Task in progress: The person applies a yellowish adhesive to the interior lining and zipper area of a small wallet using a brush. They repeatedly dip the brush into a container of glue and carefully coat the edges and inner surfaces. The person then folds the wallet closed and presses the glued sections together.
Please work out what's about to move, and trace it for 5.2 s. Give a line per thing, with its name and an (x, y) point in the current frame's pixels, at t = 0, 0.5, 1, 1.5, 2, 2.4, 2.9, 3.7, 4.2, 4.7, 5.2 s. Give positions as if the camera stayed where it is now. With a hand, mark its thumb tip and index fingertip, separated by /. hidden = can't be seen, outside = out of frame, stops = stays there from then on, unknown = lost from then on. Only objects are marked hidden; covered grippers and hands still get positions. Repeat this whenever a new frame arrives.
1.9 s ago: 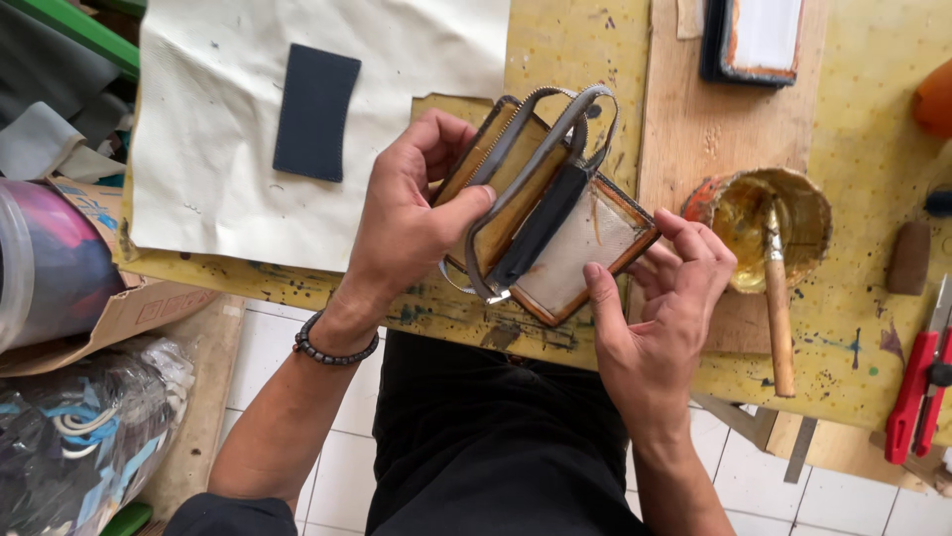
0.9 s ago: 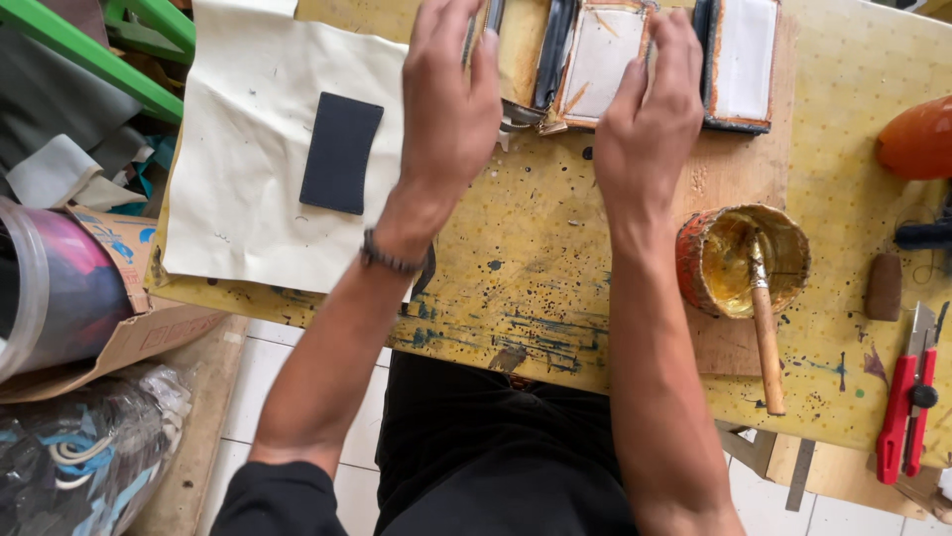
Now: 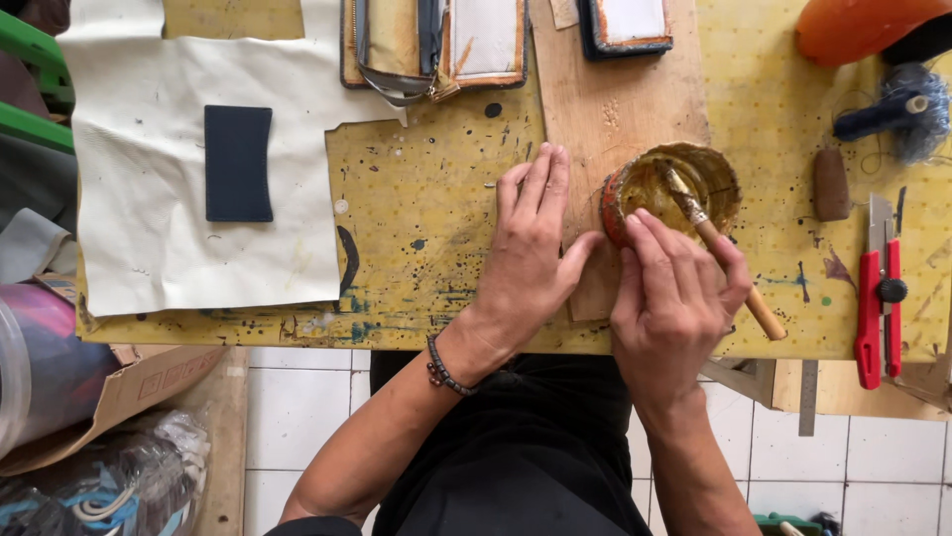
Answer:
navy accordion wallet insert: (626, 27) (626, 27) (626, 27) (626, 27) (626, 27) (713, 24) (551, 76) (422, 214) (438, 192) (466, 178) (476, 190)
orange glue can: (672, 198) (704, 189) (791, 211) (794, 211) (770, 220) stops
wooden-handled glue brush: (723, 253) (751, 243) (832, 266) (841, 265) (803, 245) stops
plywood board: (625, 127) (672, 127) (723, 140) (720, 142) (692, 135) stops
left hand: (600, 234)/(563, 149) (635, 243)/(610, 156) (671, 262)/(664, 177) (655, 246)/(660, 187) (574, 218)/(580, 200) (553, 221)/(563, 191) (474, 188)/(461, 141) (413, 256)/(385, 206) (401, 238)/(415, 186) (424, 232)/(388, 143) (430, 222)/(426, 200)
right hand: (632, 237)/(631, 213) (675, 238)/(659, 219) (761, 249)/(753, 230) (758, 263)/(780, 227) (656, 95)/(766, 30) (683, 39)/(751, 13) (556, 133)/(617, 64) (460, 246)/(460, 203) (500, 231)/(481, 201) (531, 215)/(514, 212) (522, 207)/(527, 212)

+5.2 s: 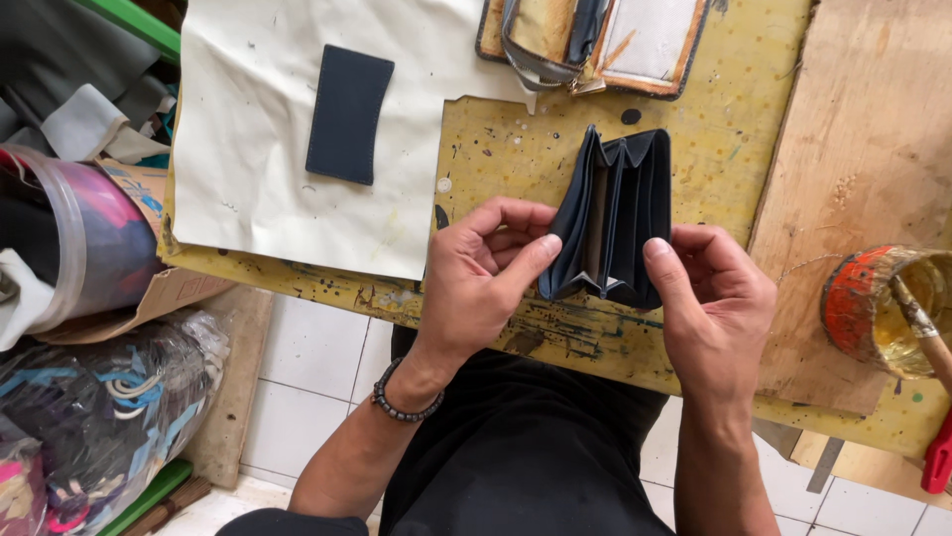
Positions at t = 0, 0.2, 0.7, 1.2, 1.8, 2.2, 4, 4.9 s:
navy accordion wallet insert: (610, 217) (608, 220) (626, 214) (622, 215) (548, 218) (577, 216) (592, 230) (596, 316)
wooden-handled awl: outside outside outside outside outside outside hidden (662, 321)
left hand: (557, 243)/(557, 218) (552, 238)/(552, 216) (567, 228)/(602, 194) (615, 264)/(601, 153) (548, 259)/(528, 167) (567, 252)/(553, 162) (608, 282)/(578, 173) (573, 277)/(582, 274)
right hand: (651, 244)/(653, 250) (648, 250)/(655, 236) (655, 252)/(680, 199) (658, 253)/(667, 200) (843, 331)/(895, 295) outside unknown

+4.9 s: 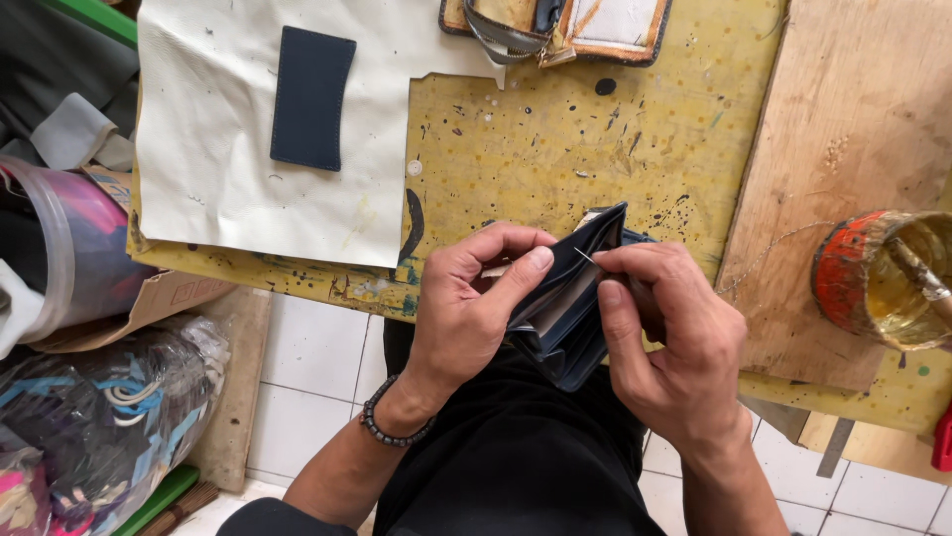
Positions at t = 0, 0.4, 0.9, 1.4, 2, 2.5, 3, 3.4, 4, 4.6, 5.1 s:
navy accordion wallet insert: (577, 298) (586, 313) (582, 320) (585, 318) (587, 316) (588, 314) (588, 313) (587, 315) (605, 289) stops
wooden-handled awl: (643, 298) (652, 321) (654, 329) (652, 332) (649, 334) (653, 337) (653, 337) (664, 335) (642, 346) (745, 304) (713, 297)
left hand: (548, 255)/(559, 252) (569, 283)/(582, 272) (568, 282)/(588, 276) (570, 285)/(588, 277) (573, 285)/(590, 280) (572, 286)/(590, 279) (574, 287)/(591, 282) (575, 292)/(591, 285) (579, 298)/(587, 292) (557, 260)/(561, 257) (583, 233)/(617, 186)
right hand: (610, 281)/(601, 267) (620, 302)/(617, 287) (619, 305)/(611, 293) (619, 307)/(612, 296) (613, 309)/(618, 297) (615, 310)/(617, 299) (614, 308)/(617, 299) (634, 303)/(634, 293) (601, 284)/(608, 302) (696, 240)/(754, 203) (665, 255)/(677, 230)

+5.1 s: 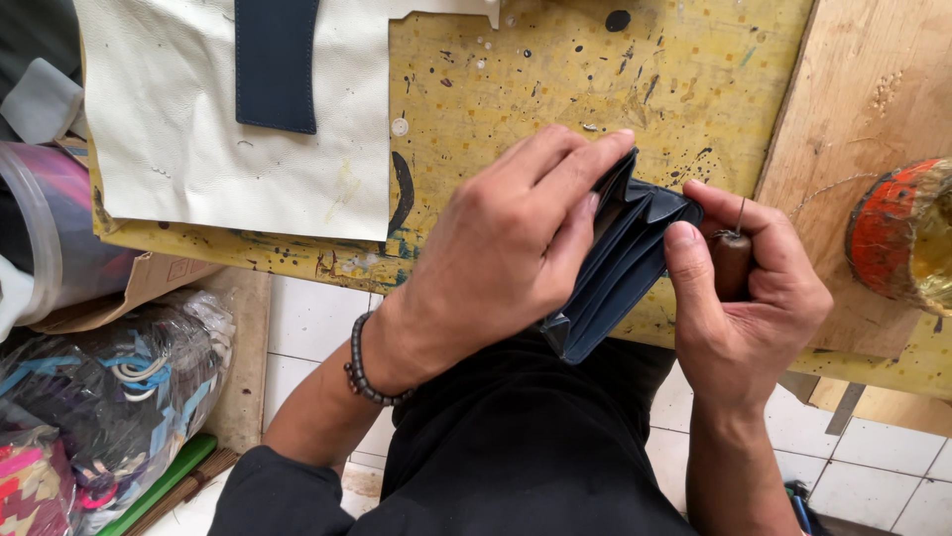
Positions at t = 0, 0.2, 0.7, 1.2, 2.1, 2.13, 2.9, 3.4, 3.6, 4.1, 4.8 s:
navy accordion wallet insert: (617, 256) (622, 245) (618, 255) (605, 255) (633, 256) (629, 257) (555, 167) (567, 181) (577, 175) (585, 184) (589, 203)
wooden-handled awl: (730, 262) (744, 255) (752, 252) (754, 250) (771, 233) (784, 227) (704, 250) (694, 244) (695, 240) (695, 236) (698, 220)
left hand: (588, 197)/(628, 140) (605, 154)/(600, 161) (601, 171)/(613, 116) (602, 165)/(617, 119) (637, 194)/(641, 180) (631, 189)/(634, 176) (522, 138)/(497, 97) (555, 189)/(520, 107) (615, 235)/(576, 190) (566, 163)/(562, 150) (571, 150)/(568, 144)
right hand: (682, 219)/(696, 190) (698, 212)/(706, 194) (715, 202)/(709, 198) (716, 199)/(709, 198) (737, 178)/(734, 218) (755, 177)/(740, 212) (640, 217)/(680, 172) (636, 206)/(660, 167) (639, 202)/(659, 168) (634, 202)/(651, 170) (637, 192)/(653, 176)

